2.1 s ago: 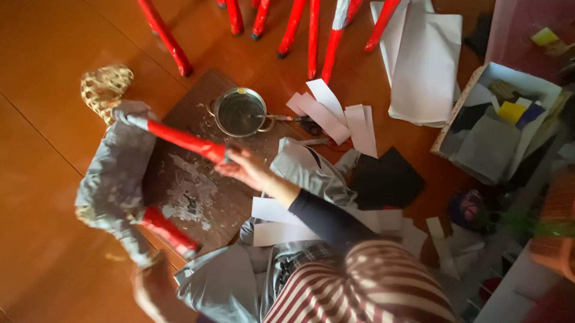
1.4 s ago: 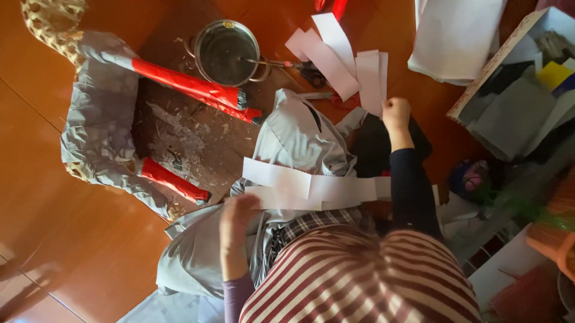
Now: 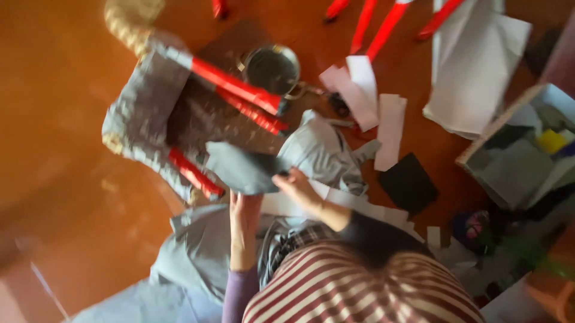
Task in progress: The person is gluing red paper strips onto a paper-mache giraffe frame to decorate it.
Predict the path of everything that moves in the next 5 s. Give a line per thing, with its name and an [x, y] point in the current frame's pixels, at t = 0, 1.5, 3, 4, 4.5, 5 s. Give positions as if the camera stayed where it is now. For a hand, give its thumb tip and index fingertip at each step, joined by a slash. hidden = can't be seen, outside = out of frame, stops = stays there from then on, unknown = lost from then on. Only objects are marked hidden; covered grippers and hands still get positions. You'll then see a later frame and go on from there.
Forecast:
white paper sheet: [198, 310] [198, 310] outside [236, 226] [245, 228] [258, 220]
left hand: [242, 191]/[241, 175] [211, 295]/[216, 287] outside [206, 257]/[204, 247] [213, 257]/[216, 242] [251, 225]/[252, 226]
right hand: [275, 180]/[276, 184] [268, 159]/[258, 146] [251, 215]/[249, 213] [231, 202]/[226, 199] [248, 195]/[238, 201] [251, 213]/[241, 212]

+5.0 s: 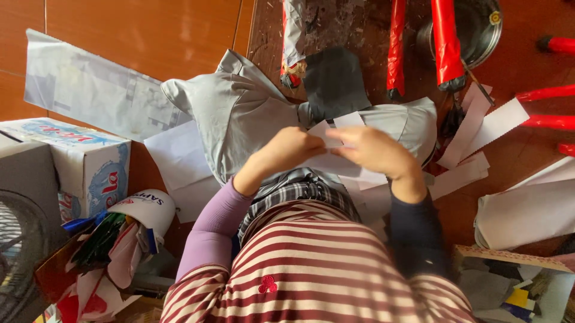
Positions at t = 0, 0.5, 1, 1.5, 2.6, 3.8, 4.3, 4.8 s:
paper-mache giraffe frame: [294, 31] [294, 31] [294, 31] [294, 31] [294, 31] outside outside outside
black paper piece: [335, 83] [335, 83] hidden hidden [289, 70] [308, 71] [317, 74] [321, 72]
white paper sheet: [331, 154] [345, 86] [329, 82] [350, 84] [282, 51] [305, 39] [303, 42] hidden
left hand: [322, 151]/[318, 151] [266, 114]/[268, 114] [266, 108]/[268, 112] [300, 98]/[312, 98] [261, 63]/[296, 61] [315, 44]/[313, 35] [316, 47]/[313, 29] [321, 47]/[315, 35]
right hand: [339, 146]/[330, 134] [368, 91]/[371, 98] [351, 85]/[361, 80] [372, 98]/[371, 79] [307, 69]/[313, 64] [316, 44]/[317, 49] [344, 33]/[338, 42] [319, 76]/[301, 64]

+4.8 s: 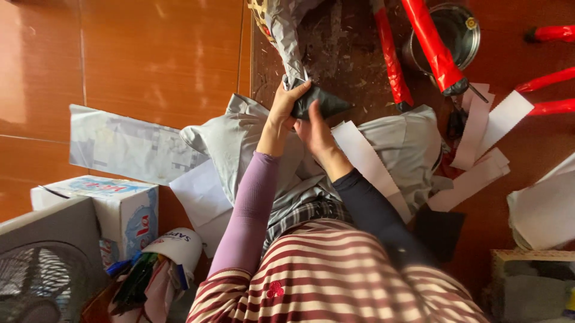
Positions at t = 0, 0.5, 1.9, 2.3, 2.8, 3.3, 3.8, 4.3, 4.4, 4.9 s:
paper-mache giraffe frame: [286, 22] [287, 25] [282, 28] [281, 24] [284, 29] [285, 29] [287, 28] outside outside outside
black paper piece: [318, 101] [307, 102] [293, 101] [292, 102] [291, 101] [291, 102] [293, 98] [287, 103] [286, 105] [292, 100]
red paper strip with white back: [364, 160] [364, 160] [364, 160] [364, 160] [364, 160] [364, 160] [387, 155] [468, 147] [555, 114] [511, 149]
left hand: [309, 82]/[303, 73] [307, 84]/[305, 72] [298, 87]/[299, 82] [296, 91]/[292, 76] [294, 88]/[292, 73] [293, 89]/[290, 73] [296, 86]/[293, 73] [287, 89]/[287, 80] [285, 91]/[286, 84] [293, 86]/[292, 80]
right hand: [312, 106]/[295, 99] [313, 86]/[310, 80] [301, 121]/[303, 84] [301, 120]/[300, 86] [298, 121]/[302, 91] [299, 116]/[305, 101] [354, 133]/[363, 111] [377, 132]/[382, 120] [422, 106]/[423, 100] [425, 50]/[433, 42]

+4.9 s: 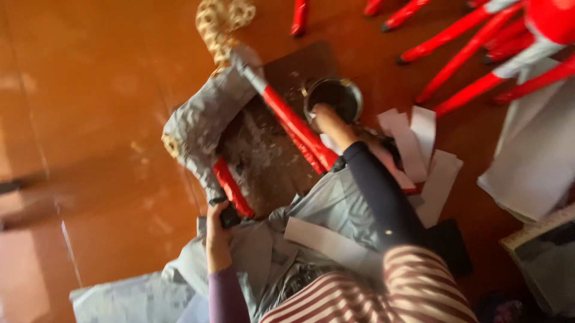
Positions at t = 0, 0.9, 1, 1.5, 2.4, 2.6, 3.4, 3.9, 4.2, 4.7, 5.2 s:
paper-mache giraffe frame: [211, 108] [220, 113] [221, 110] [220, 110] [200, 124] [190, 150] [190, 150] [190, 150] [190, 156] stops
black paper piece: [227, 214] [234, 209] [230, 210] [235, 209] [243, 209] stops
red paper strip with white back: [382, 163] [334, 191] [333, 198] [329, 194] [271, 179] [239, 177] [224, 175] [223, 174] [212, 177] [209, 177] [218, 176]
left hand: [226, 201]/[225, 196] [227, 192]/[227, 184] [222, 189]/[225, 180] [209, 185]/[224, 179] [219, 201]/[223, 202] [220, 203]/[224, 204] [227, 201]/[233, 201] [228, 206]/[229, 198] [232, 189]/[234, 186] stops
right hand: [314, 119]/[315, 111] [240, 196]/[227, 185] [230, 200]/[216, 189] [226, 205]/[214, 196] [258, 191]/[256, 201] [252, 187]/[251, 184] [248, 183]/[253, 184] [248, 185]/[253, 181] [248, 186]/[250, 177] [245, 197]/[242, 195] [240, 191]/[239, 190]

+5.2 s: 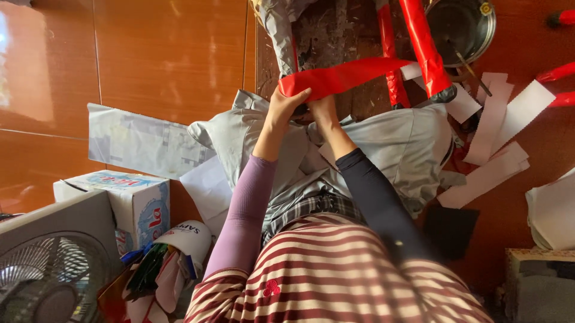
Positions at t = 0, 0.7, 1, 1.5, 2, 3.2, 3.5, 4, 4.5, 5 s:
paper-mache giraffe frame: [279, 18] [276, 18] [274, 22] [277, 28] [276, 23] outside [273, 24] [274, 21] [271, 9] [272, 23]
black paper piece: [300, 110] [300, 111] [300, 112] [300, 112] [292, 121] [292, 123] [295, 126] [296, 126] hidden hidden
red paper strip with white back: [346, 76] [343, 82] [350, 77] [366, 92] [242, 76] [306, 85] [336, 74] [328, 82] [307, 97] [319, 103]
left hand: [308, 89]/[304, 79] [297, 84]/[304, 86] [266, 78]/[299, 78] [278, 91]/[303, 87] [216, 67]/[176, 59] [301, 92]/[296, 85] [305, 95]/[300, 89] [306, 96]/[301, 89] [285, 104]/[280, 100] [291, 108]/[288, 112]
right hand: [305, 91]/[304, 89] [294, 92]/[309, 67] [274, 75]/[304, 49] [280, 85]/[281, 87] [276, 89]/[280, 78] [320, 76]/[319, 73] [344, 96]/[339, 103] [303, 131]/[311, 120] [278, 145]/[283, 129] [289, 144]/[295, 133]

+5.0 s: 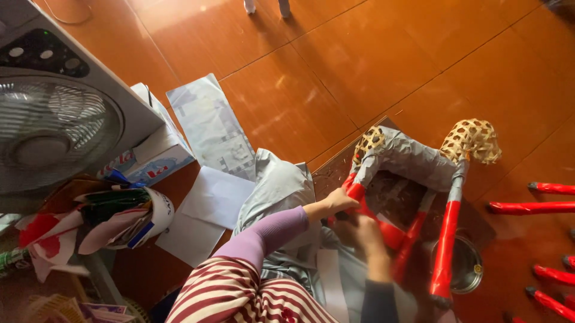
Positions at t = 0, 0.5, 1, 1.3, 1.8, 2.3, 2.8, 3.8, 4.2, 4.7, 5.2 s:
paper-mache giraffe frame: [413, 160] [416, 163] [441, 157] [454, 160] [452, 158] [452, 161] [459, 158] [438, 152] stops
black paper piece: hidden hidden hidden [357, 220] [354, 219] [352, 219] [358, 217] [344, 216] stops
red paper strip with white back: [377, 223] [389, 230] [386, 214] [363, 167] [424, 198] [407, 201] [383, 195] [410, 190] [380, 174] [372, 174] [391, 144]
left hand: [359, 205]/[351, 203] [367, 200]/[353, 202] [374, 218]/[371, 184] [368, 159]/[359, 131] [416, 202]/[433, 181] [383, 201]/[377, 187] [382, 209]/[378, 167] [385, 185]/[377, 167] [376, 186]/[368, 165] [381, 187]/[370, 154] [406, 172]/[406, 147]
right hand: [340, 222]/[348, 220] [361, 187]/[353, 194] [372, 191]/[366, 191] [378, 188]/[376, 189] [393, 193]/[398, 192] [391, 203]/[379, 206] [384, 178]/[376, 178] [389, 187]/[385, 185] [378, 165]/[396, 167] [379, 168]/[376, 170] [386, 176]/[374, 167]

